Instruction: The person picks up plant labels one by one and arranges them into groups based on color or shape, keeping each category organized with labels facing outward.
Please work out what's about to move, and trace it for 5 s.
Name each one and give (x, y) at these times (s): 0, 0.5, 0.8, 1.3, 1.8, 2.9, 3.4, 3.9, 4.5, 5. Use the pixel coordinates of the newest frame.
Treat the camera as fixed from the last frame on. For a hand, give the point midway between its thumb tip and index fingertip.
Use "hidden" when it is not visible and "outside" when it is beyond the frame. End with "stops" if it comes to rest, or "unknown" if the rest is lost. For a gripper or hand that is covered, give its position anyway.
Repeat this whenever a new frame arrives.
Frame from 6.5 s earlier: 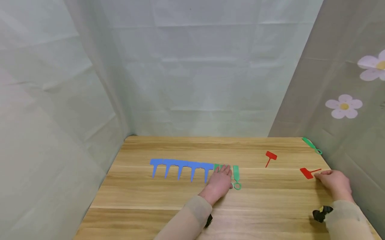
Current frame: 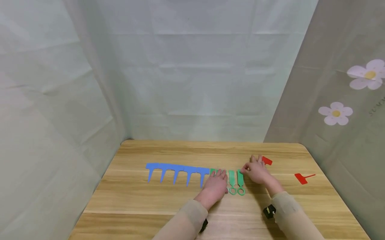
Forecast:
right hand: (236, 173) (237, 171) (237, 169) (237, 168) (251, 164) (265, 161) (260, 163) stops

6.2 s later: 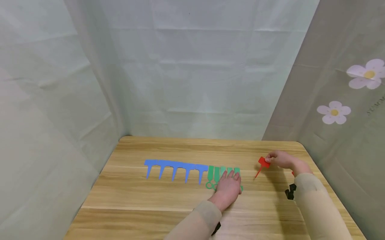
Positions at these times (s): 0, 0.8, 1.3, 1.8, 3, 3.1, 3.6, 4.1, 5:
red T-shaped plant label: (263, 164) (248, 176) stops
red T-shaped plant label: (294, 173) (294, 173) (294, 173) (294, 173) (294, 173) (294, 173) (294, 173) (303, 174) (298, 171)
right hand: (260, 162) (243, 172) (241, 172) (241, 171) (251, 166) (257, 165) (289, 170) (292, 174) (292, 174)

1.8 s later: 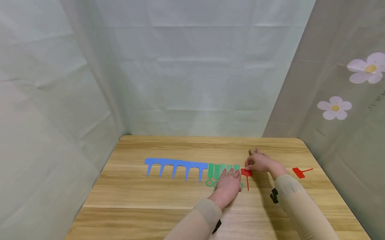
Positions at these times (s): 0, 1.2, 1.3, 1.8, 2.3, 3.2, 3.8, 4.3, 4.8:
red T-shaped plant label: (300, 173) (300, 173) (300, 173) (300, 173) (301, 172) (296, 168) (296, 171) (297, 175) (287, 172)
right hand: (241, 169) (251, 163) (257, 162) (290, 167) (293, 171) (292, 172) (292, 173) (295, 174) (285, 170)

